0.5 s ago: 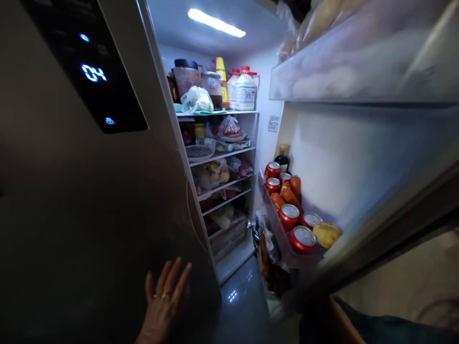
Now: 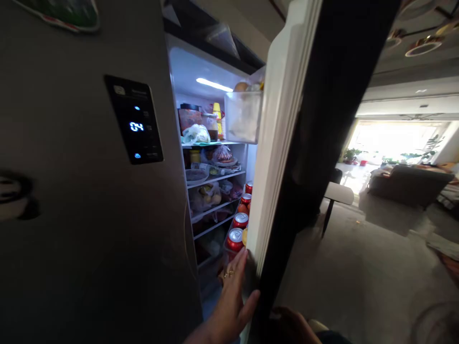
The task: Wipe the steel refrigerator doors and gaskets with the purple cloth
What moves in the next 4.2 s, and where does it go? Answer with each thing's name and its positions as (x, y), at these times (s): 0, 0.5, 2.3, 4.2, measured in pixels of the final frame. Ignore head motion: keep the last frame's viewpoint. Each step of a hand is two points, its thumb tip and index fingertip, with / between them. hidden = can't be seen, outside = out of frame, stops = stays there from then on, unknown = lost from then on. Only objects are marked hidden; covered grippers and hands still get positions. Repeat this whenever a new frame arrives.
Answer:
purple cloth: hidden (293, 238) (253, 233) (233, 329)
steel refrigerator door with black edge and shelves: (294, 182) (255, 182) (268, 176) (278, 181)
left hand: (251, 291)/(245, 255) (236, 261)/(217, 231) (244, 260)/(228, 229) (206, 315)/(208, 291)

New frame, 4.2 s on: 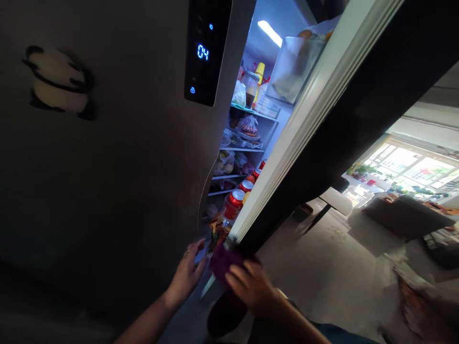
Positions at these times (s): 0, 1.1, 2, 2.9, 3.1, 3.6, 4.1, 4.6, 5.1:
purple cloth: (228, 272) (233, 290) (228, 272) (243, 242) (238, 268) (258, 251) (238, 270) (243, 254) (242, 258)
steel refrigerator door with black edge and shelves: (305, 167) (284, 164) hidden (269, 154) (267, 152) (267, 153) (269, 153) (272, 156) (275, 155)
left hand: (206, 256)/(210, 240) (229, 247)/(230, 225) unknown
right hand: (236, 285)/(225, 283) (231, 276)/(216, 270) (232, 255)/(216, 250) (245, 241)/(233, 229) (234, 263)/(223, 251) (264, 246)/(260, 231) (246, 225)/(250, 236) (250, 217)/(249, 232) (248, 219)/(246, 233)

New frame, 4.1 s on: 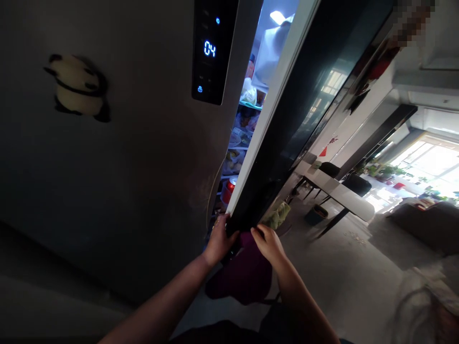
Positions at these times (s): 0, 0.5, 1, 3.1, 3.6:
purple cloth: (244, 272) (250, 256) (249, 260) (238, 246) (236, 248)
steel refrigerator door with black edge and shelves: (280, 153) (281, 155) (283, 154) (273, 152) (263, 160)
left hand: (235, 231)/(232, 216) (234, 230)/(233, 218) (235, 231)/(233, 218) (223, 229)/(223, 220) (232, 222)/(234, 210)
right hand: (254, 226)/(257, 238) (258, 219)/(257, 234) (256, 220)/(254, 234) (246, 241)/(236, 235) (239, 245)/(232, 234)

